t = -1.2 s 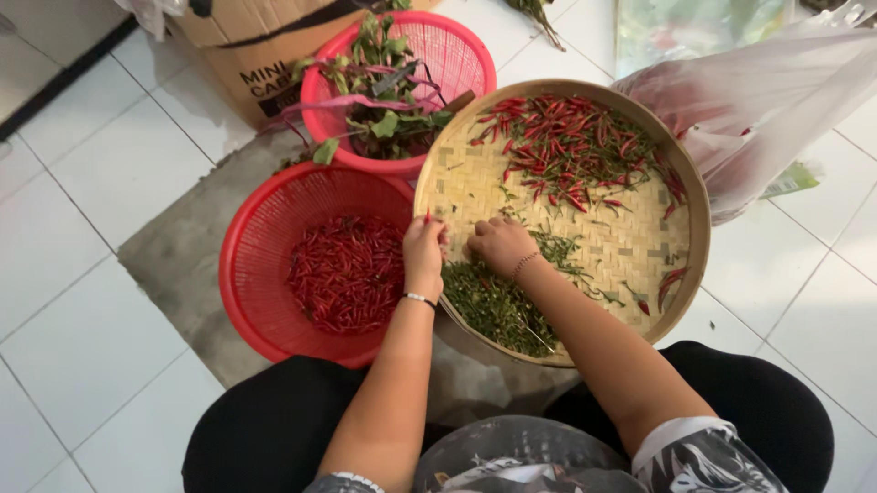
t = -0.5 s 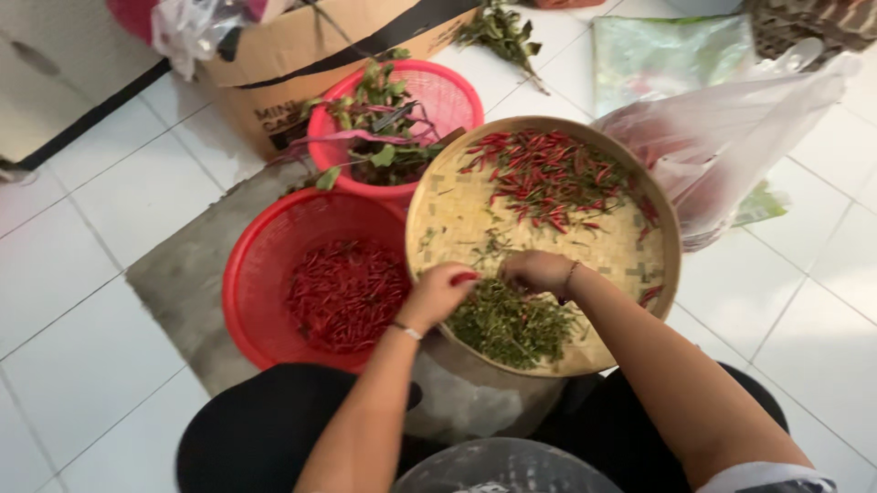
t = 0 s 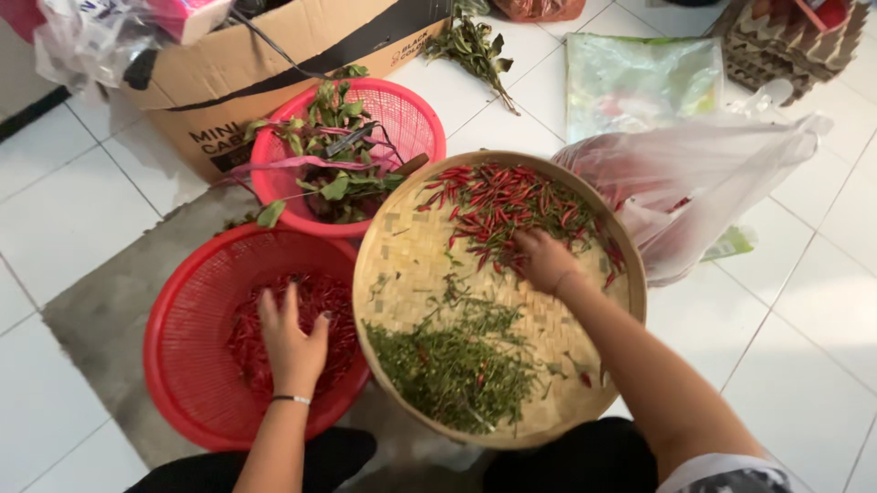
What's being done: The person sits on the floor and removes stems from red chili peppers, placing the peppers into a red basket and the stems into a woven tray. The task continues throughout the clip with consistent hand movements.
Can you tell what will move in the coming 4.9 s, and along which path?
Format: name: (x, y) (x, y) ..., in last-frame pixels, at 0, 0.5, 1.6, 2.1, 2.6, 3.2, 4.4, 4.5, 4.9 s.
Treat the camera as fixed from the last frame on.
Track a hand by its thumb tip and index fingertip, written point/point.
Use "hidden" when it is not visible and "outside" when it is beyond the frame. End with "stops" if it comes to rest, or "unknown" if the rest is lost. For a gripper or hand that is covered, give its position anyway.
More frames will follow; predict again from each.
handful of red chilies with stems: (510, 252) (453, 246) stops
red chili pepper: hidden hidden hidden hidden hidden hidden (486, 258) (457, 271) (442, 289)
left hand: (324, 313)/(291, 284) (439, 296)/(438, 273) (439, 292)/(441, 289) (452, 297)/(451, 292) (449, 295)/(455, 300) (453, 302)/(454, 289) (432, 297)/(446, 283) (431, 293)/(444, 280) (436, 290)/(450, 282)
right hand: (524, 259)/(516, 229) (506, 261)/(499, 248) (466, 295)/(472, 299) (484, 270)/(487, 267) (483, 284)/(482, 286) (465, 283)/(463, 279) (495, 261)/(495, 259) (470, 274)/(469, 271) (447, 298)/(449, 294)

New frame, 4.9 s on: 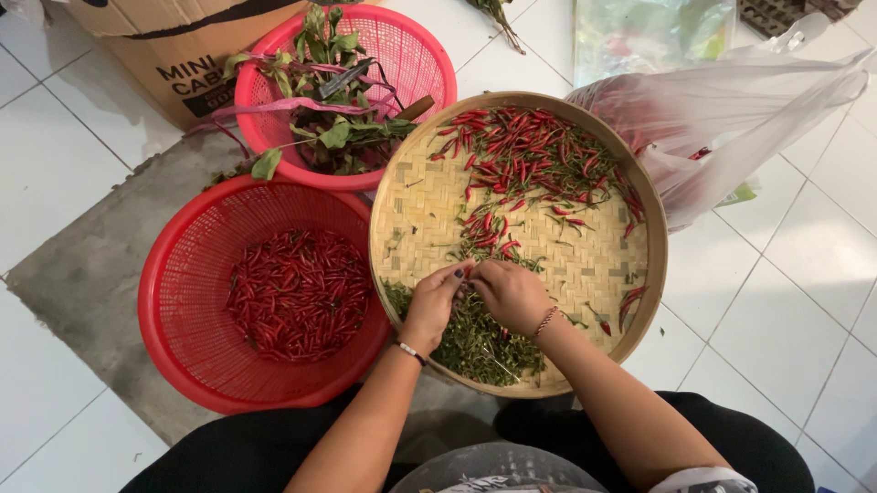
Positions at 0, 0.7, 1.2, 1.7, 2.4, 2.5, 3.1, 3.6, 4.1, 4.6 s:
red chili pepper: (467, 273) (477, 276) (473, 280) (406, 273) hidden hidden hidden hidden hidden hidden
red chili pepper: hidden hidden hidden hidden (480, 268) (478, 276) (475, 288) (445, 283) hidden hidden
left hand: (460, 274)/(473, 264) (473, 275)/(485, 274) (467, 273)/(482, 273) (395, 252)/(399, 248) (475, 296)/(464, 264) (477, 289)/(476, 268) (477, 292)/(485, 294) (439, 268)/(443, 266) (462, 276)/(464, 276) (439, 264)/(443, 264)
right hand: (475, 283)/(477, 279) (491, 286)/(492, 282) (507, 291)/(499, 293) (535, 257)/(533, 251) (489, 274)/(487, 260) (485, 276)/(483, 267) (487, 280)/(491, 281) (516, 261)/(511, 255) (476, 280)/(479, 277) (478, 268)/(475, 260)

